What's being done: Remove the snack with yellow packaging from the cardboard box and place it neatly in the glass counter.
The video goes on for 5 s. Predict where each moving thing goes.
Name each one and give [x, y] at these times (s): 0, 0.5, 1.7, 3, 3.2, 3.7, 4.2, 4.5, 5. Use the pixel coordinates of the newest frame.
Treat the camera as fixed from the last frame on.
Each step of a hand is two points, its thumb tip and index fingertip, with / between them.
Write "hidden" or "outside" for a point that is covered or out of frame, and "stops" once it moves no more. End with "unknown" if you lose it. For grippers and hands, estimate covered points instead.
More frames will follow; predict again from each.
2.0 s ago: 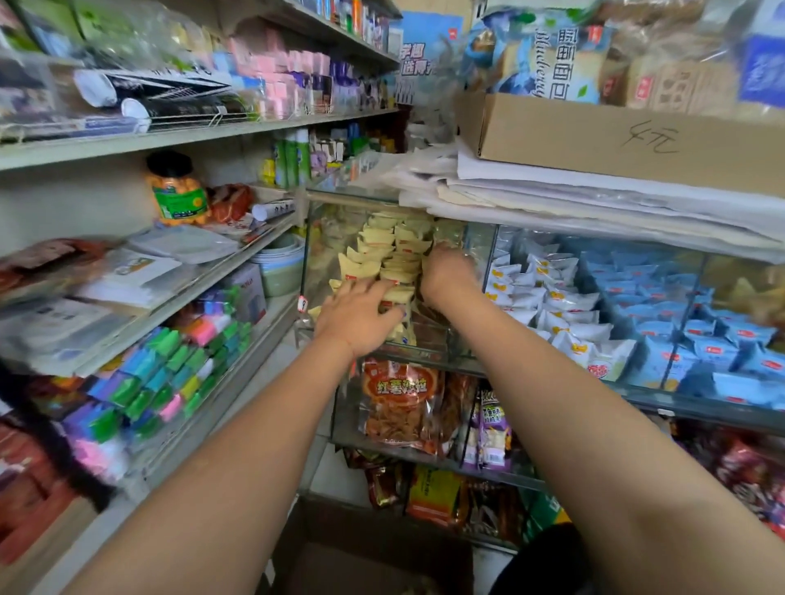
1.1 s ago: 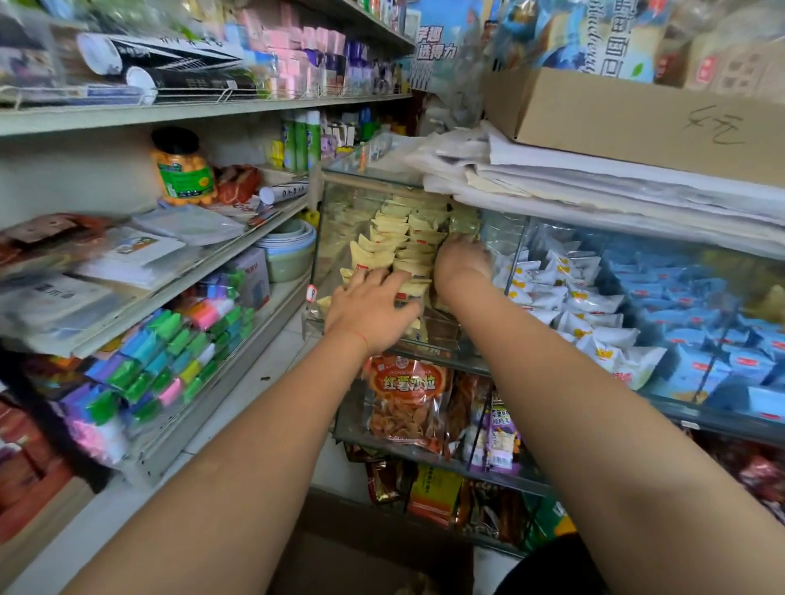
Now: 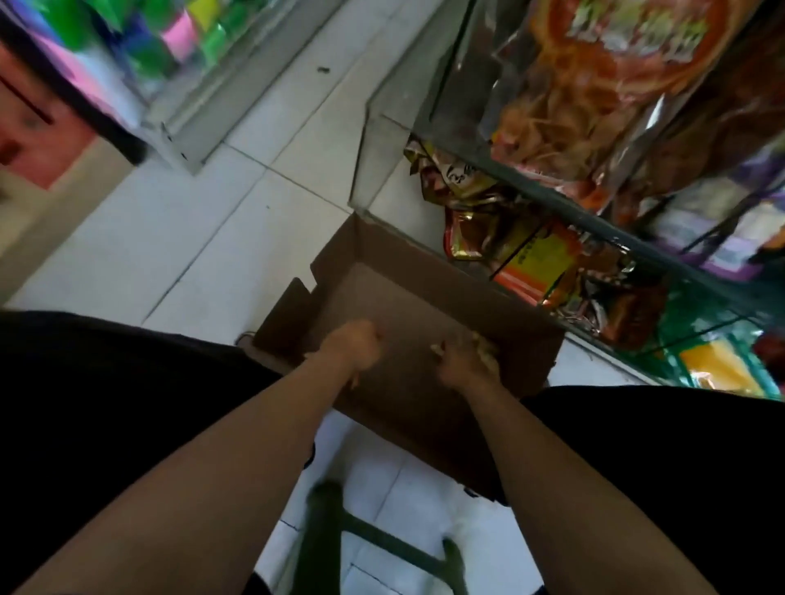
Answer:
yellow snack packet: [486, 357] [442, 352] [384, 292] hidden hidden hidden hidden hidden hidden
yellow snack packet: [439, 351] [439, 351] [341, 317] hidden hidden hidden hidden hidden outside
left hand: [382, 340]/[376, 348] [394, 339]/[397, 348] [346, 284]/[333, 293] unknown
right hand: [444, 358]/[448, 346] [431, 361]/[436, 350] [376, 309]/[376, 316] unknown

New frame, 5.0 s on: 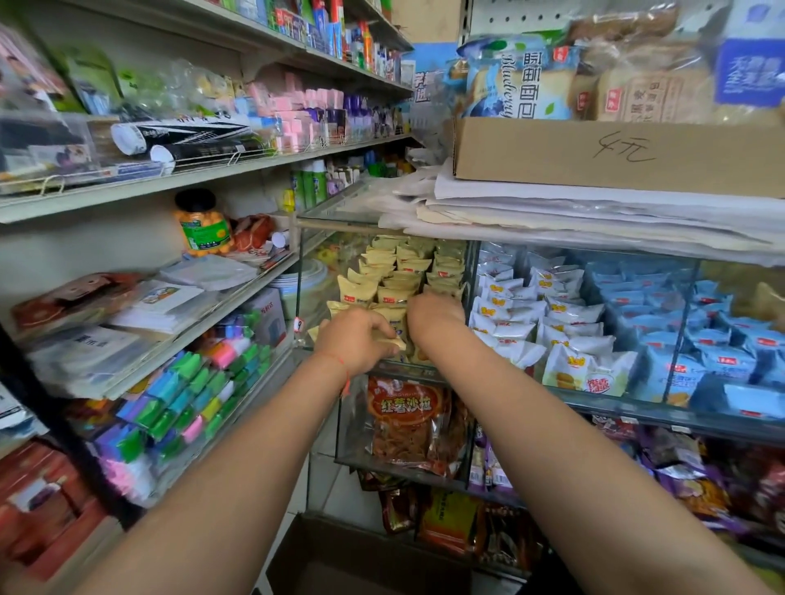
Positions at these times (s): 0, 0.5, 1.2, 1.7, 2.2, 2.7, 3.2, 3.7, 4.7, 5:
yellow snack packet: hidden outside outside [295, 582] [275, 479] [275, 478] [264, 381] [393, 307] [398, 313] [394, 320]
left hand: [402, 345]/[395, 333] [277, 457]/[271, 472] outside [280, 566]/[289, 565] [284, 476]/[286, 470] [260, 461]/[287, 462] [239, 369]/[267, 369] [383, 329]/[377, 310] [402, 348]/[387, 322] [380, 352]/[381, 316]
right hand: [426, 328]/[423, 308] [305, 428]/[300, 441] outside [286, 591]/[295, 576] [288, 470]/[284, 442] [284, 494]/[256, 479] [277, 397]/[251, 386] [401, 302]/[385, 286] [431, 317]/[408, 286] [422, 336]/[419, 308]

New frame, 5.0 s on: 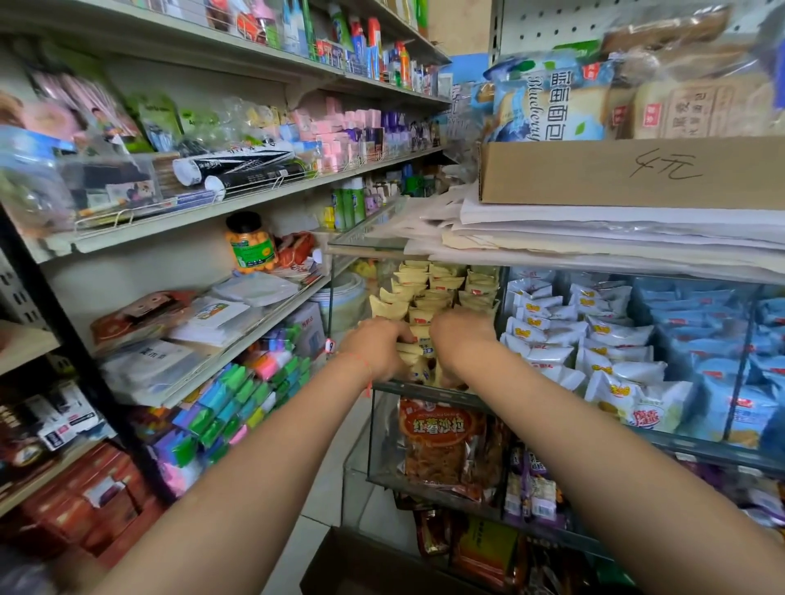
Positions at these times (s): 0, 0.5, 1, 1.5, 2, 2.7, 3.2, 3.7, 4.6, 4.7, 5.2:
left hand: [410, 373]/[411, 337] [403, 338]/[405, 335] [403, 328]/[396, 306] [403, 331]/[394, 295] [395, 326]/[397, 300] [379, 353]/[383, 341] [382, 358]/[380, 345] [404, 323]/[402, 294] [418, 320]/[405, 291] stops
right hand: [451, 358]/[449, 330] [416, 355]/[437, 348] [419, 318]/[425, 324] [411, 295]/[412, 300] [415, 304]/[415, 308] [394, 373]/[399, 346] [398, 356]/[417, 347] [429, 319]/[433, 322] [430, 291]/[437, 279] [432, 290]/[441, 280] [429, 287]/[444, 269]

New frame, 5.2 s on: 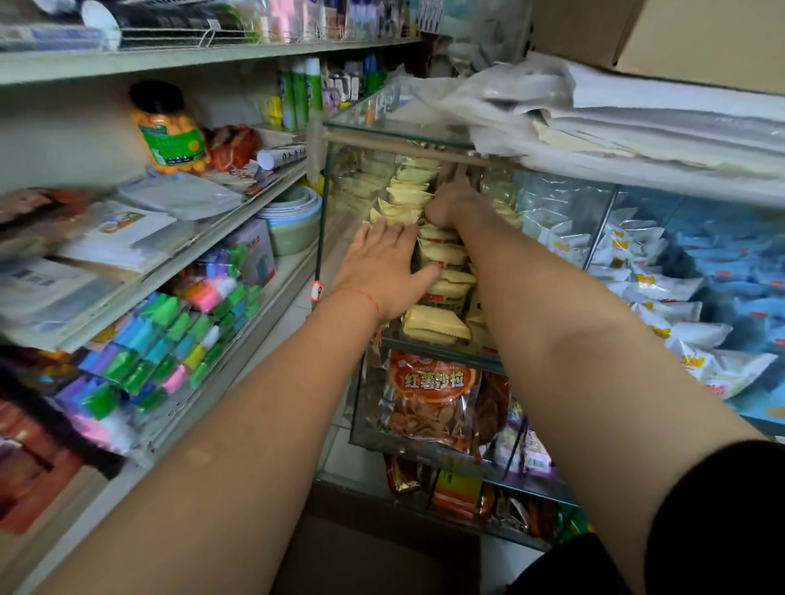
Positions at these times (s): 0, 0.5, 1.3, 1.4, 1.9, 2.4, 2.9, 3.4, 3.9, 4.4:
left hand: [435, 259]/[415, 217] [436, 258]/[414, 217] [434, 261]/[413, 220] [435, 262]/[414, 220] [435, 260]/[414, 219] [437, 259]/[415, 224] [398, 289]/[409, 274] [426, 301]/[422, 255] [460, 314]/[445, 282] [443, 274]/[439, 240]
right hand: [434, 211]/[451, 189] [443, 198]/[453, 175] [439, 212]/[450, 210] [437, 223]/[448, 226] [444, 204]/[457, 197] [409, 179]/[412, 185] [411, 312]/[418, 271] [438, 335]/[440, 266] [502, 338]/[486, 306] [467, 267]/[473, 247]

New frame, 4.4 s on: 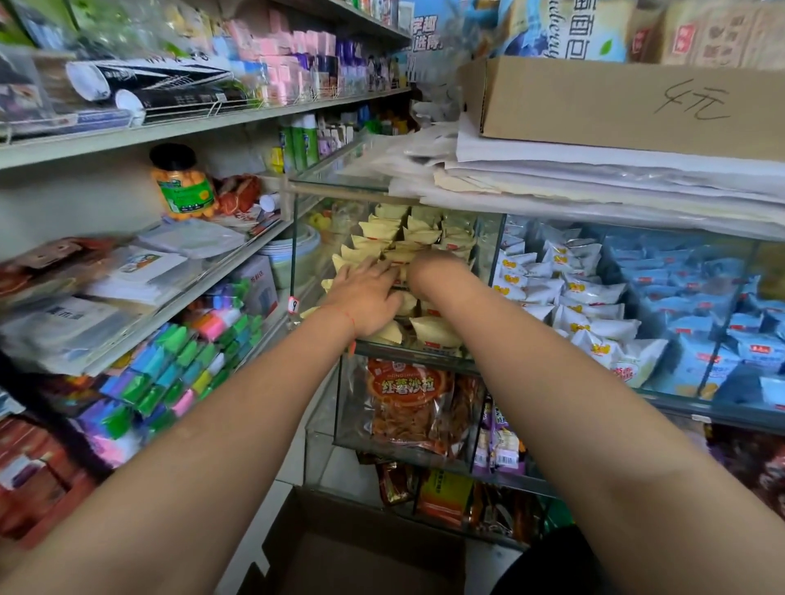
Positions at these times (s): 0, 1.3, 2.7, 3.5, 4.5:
left hand: [398, 289]/[397, 262] [376, 285]/[370, 255] [378, 288]/[369, 283] [356, 305]/[360, 300] [334, 312]/[350, 278]
right hand: [421, 283]/[430, 267] [395, 266]/[398, 258] [410, 250]/[404, 249] [393, 293]/[385, 264] [370, 332]/[377, 270]

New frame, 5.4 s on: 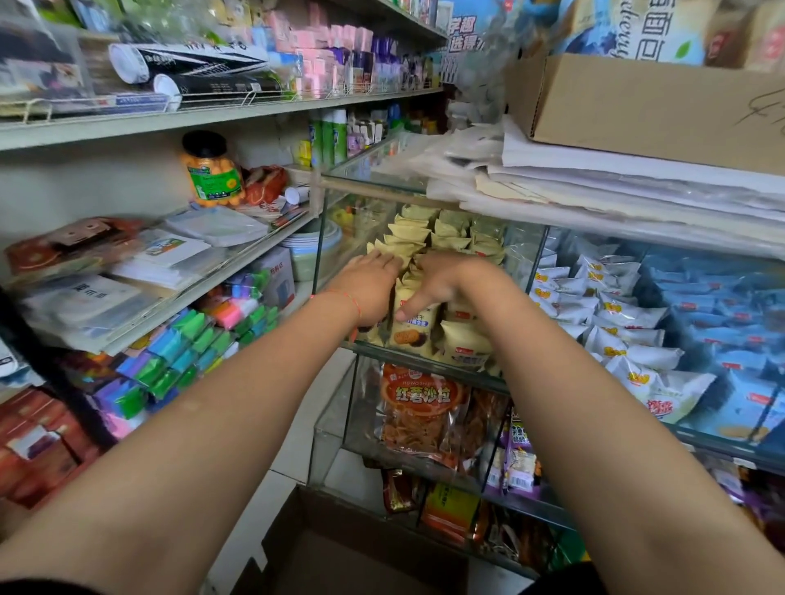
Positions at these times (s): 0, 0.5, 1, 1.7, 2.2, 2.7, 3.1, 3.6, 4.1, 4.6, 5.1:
left hand: [385, 304]/[400, 251] [404, 308]/[421, 272] [418, 308]/[428, 282] [418, 300]/[426, 275] [408, 275]/[413, 255] [409, 286]/[407, 261] [409, 287]/[408, 261] [409, 286]/[408, 262] [409, 287]/[408, 262] [407, 289]/[409, 264] [404, 288]/[392, 279]
right hand: [397, 318]/[421, 267] [430, 346]/[440, 299] [460, 344]/[467, 281] [455, 355]/[463, 304] [458, 253]/[461, 266] [429, 254]/[448, 243] [428, 245]/[459, 244] [432, 245]/[444, 236] [434, 234]/[465, 228] [377, 247]/[384, 238] [407, 243]/[403, 255]

